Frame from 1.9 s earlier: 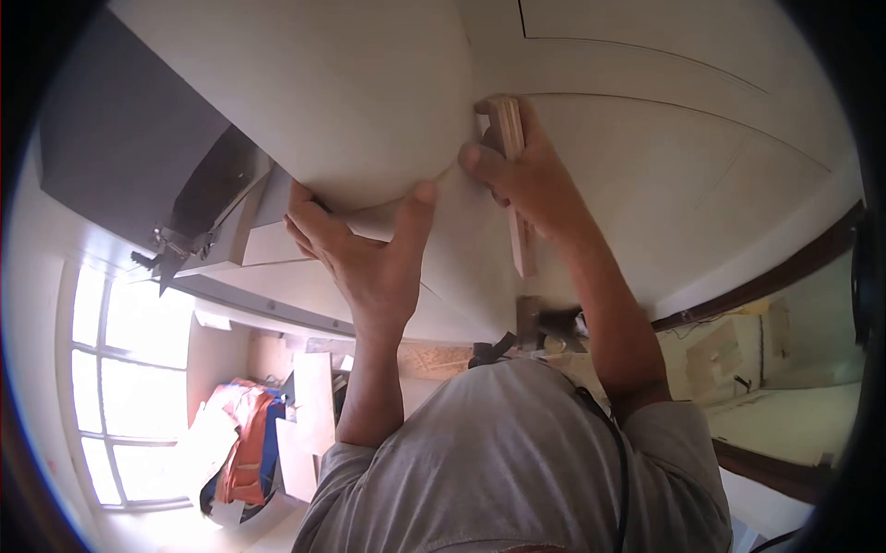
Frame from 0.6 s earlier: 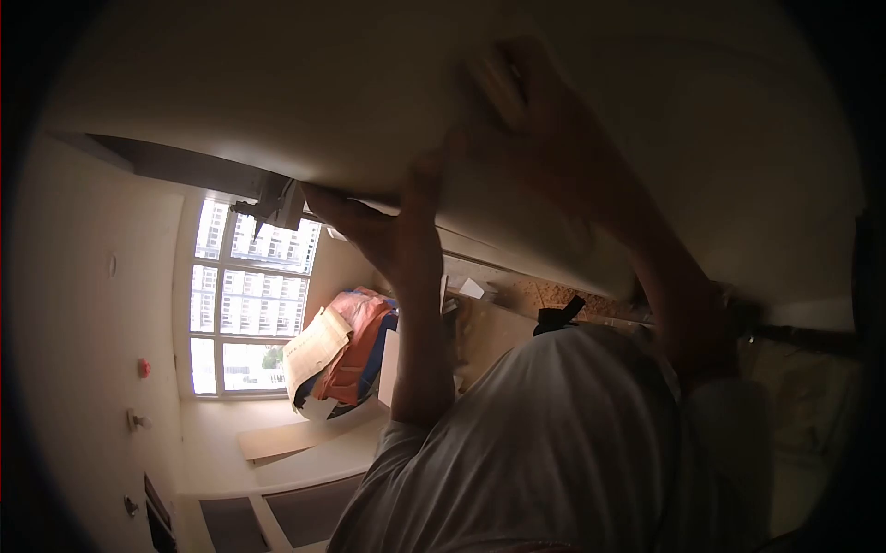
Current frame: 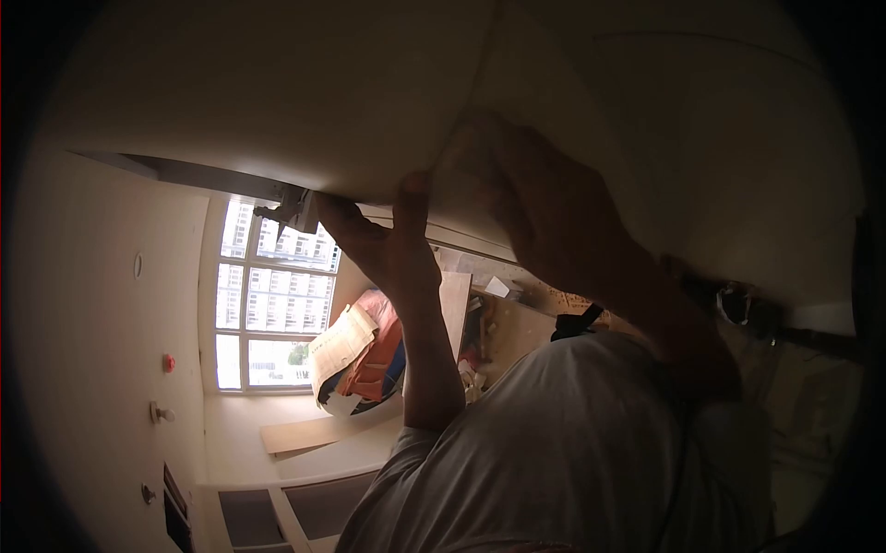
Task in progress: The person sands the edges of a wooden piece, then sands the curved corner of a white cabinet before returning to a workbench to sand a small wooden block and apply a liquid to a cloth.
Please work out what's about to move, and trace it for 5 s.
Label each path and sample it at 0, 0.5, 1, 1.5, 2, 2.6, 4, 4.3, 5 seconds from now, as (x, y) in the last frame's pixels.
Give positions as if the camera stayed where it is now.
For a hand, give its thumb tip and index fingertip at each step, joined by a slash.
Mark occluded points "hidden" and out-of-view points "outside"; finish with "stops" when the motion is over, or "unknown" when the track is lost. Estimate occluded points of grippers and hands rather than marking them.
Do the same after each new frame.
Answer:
wooden sanding block: (505, 194) (498, 166) (559, 114) (514, 136) (515, 157) (498, 179) (552, 146) (520, 179) (525, 174)
left hand: (412, 168)/(356, 154) (420, 179)/(329, 165) (432, 179)/(336, 162) (406, 187)/(324, 169) (397, 194)/(330, 172) (383, 202)/(328, 179) (435, 153)/(289, 173) (436, 160)/(286, 160) (440, 160)/(290, 155)
right hand: (487, 183)/(482, 109) (479, 171)/(448, 124) (514, 128)/(472, 103) (474, 148)/(416, 133) (485, 141)/(419, 126) (469, 153)/(420, 143) (528, 153)/(530, 105) (493, 181)/(496, 114) (509, 171)/(502, 97)

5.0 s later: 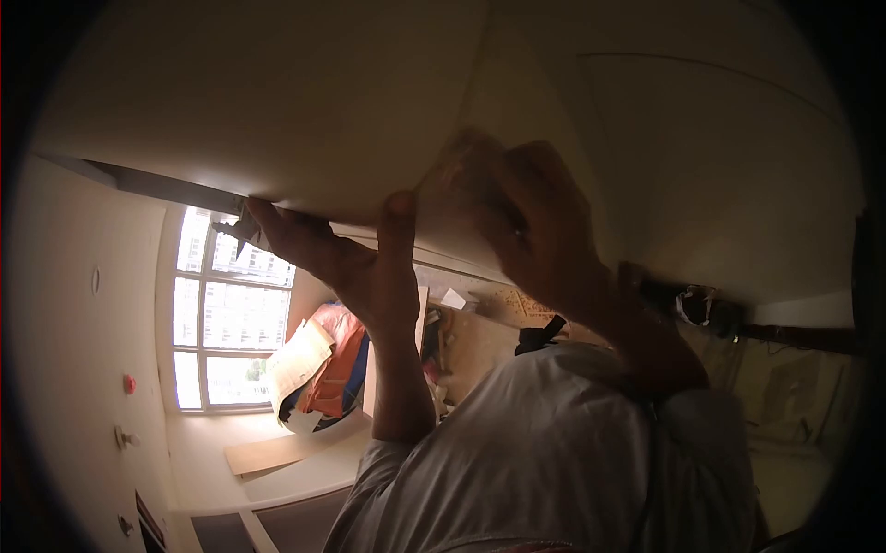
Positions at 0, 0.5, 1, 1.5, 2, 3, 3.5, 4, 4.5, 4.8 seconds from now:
wooden sanding block: (498, 200) (483, 109) (489, 107) (490, 81) (478, 105) (489, 97) (475, 114) (454, 147) (452, 193) (436, 204)
left hand: (414, 186)/(261, 177) (404, 185)/(240, 205) (410, 190)/(240, 201) (413, 190)/(247, 195) (410, 200)/(276, 169) (415, 192)/(254, 199) (382, 211)/(254, 198) (380, 216)/(257, 197) (370, 223)/(254, 197) (363, 222)/(253, 199)
right hand: (481, 197)/(480, 124) (477, 122)/(419, 89) (478, 148)/(400, 112) (494, 132)/(453, 95) (489, 156)/(454, 116) (492, 156)/(456, 116) (468, 174)/(447, 137) (451, 195)/(433, 161) (434, 224)/(412, 186) (420, 228)/(404, 190)

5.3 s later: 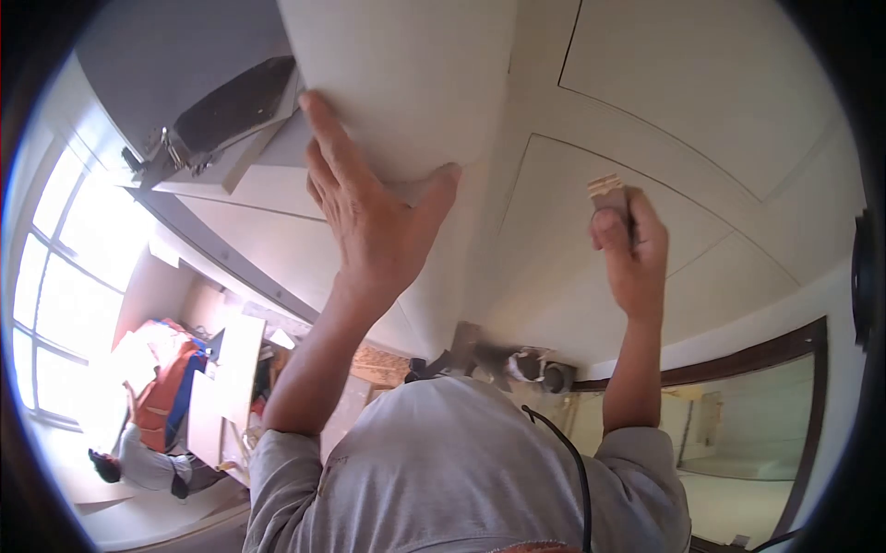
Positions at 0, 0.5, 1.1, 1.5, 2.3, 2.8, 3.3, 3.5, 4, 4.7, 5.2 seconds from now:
wooden sanding block: (611, 207) (592, 181) (574, 143) (579, 125) (534, 266) (509, 205) (528, 194) (518, 207) (538, 152) (553, 169) (584, 203)
left hand: (446, 177)/(315, 94) (506, 169)/(348, 106) (524, 158)/(430, 59) (552, 151)/(398, 57) (505, 166)/(552, 29) (504, 169)/(283, 18) (508, 180)/(307, 20) (509, 183)/(310, 24) (506, 204)/(287, 40) (524, 198)/(310, 23) (511, 196)/(287, 14)
right hand: (599, 205)/(595, 195) (582, 173)/(570, 162) (558, 156)/(557, 135) (548, 159)/(545, 116) (530, 227)/(508, 199) (497, 203)/(525, 141) (505, 193)/(549, 134) (500, 193)/(536, 137) (517, 158)/(547, 113) (528, 182)/(547, 126) (567, 187)/(582, 137)

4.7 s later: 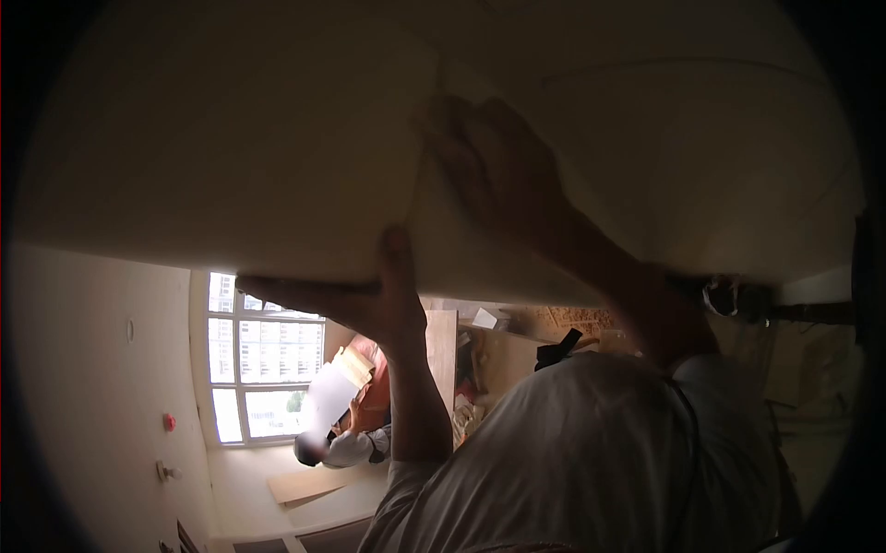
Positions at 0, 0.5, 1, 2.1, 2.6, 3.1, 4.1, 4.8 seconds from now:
wooden sanding block: (464, 152) (505, 163) (462, 167) (477, 148) (473, 154) (418, 212) (398, 361) (394, 245)
left hand: (399, 222)/(248, 252) (397, 221)/(240, 258) (408, 216)/(251, 249) (398, 229)/(257, 250) (395, 253)/(249, 275) (351, 357)/(211, 355) (239, 353)/(160, 355) (272, 343)/(171, 357)
right hand: (447, 178)/(429, 129) (475, 163)/(459, 113) (451, 179)/(442, 134) (480, 163)/(469, 105) (477, 167)/(464, 117) (406, 246)/(410, 184) (294, 260)/(314, 182) (294, 177)/(313, 139)

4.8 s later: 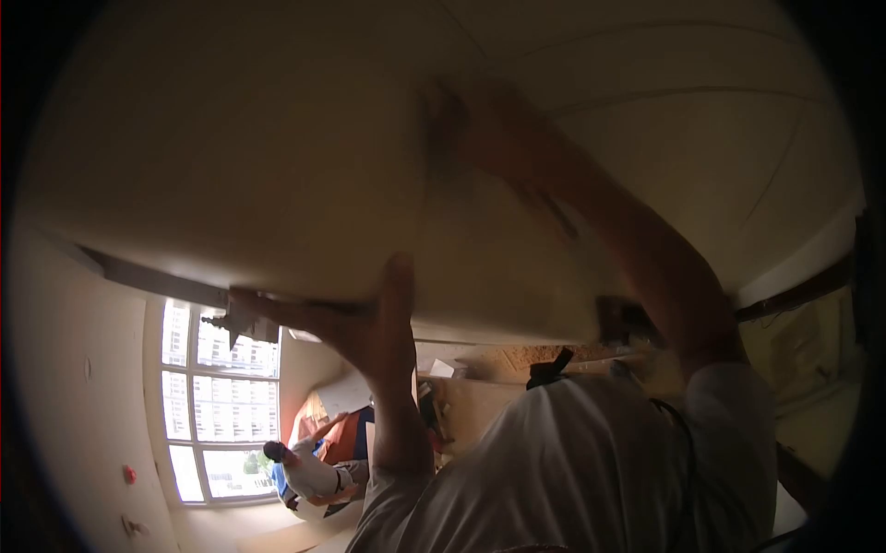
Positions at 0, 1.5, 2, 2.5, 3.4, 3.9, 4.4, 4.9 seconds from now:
wooden sanding block: (512, 173) (524, 216) (503, 297) (476, 243) hidden (130, 274) (393, 399) (402, 404)
left hand: (409, 247)/(242, 276) (436, 253)/(265, 266) (403, 276)/(261, 263) (382, 301)/(287, 266) (180, 239)/(161, 220) (213, 313)/(185, 301) (419, 407)/(385, 394) (420, 417)/(405, 407)
right hand: (446, 109)/(447, 93) (497, 231)/(482, 148) (481, 309)/(460, 227) (442, 262)/(438, 200) unknown

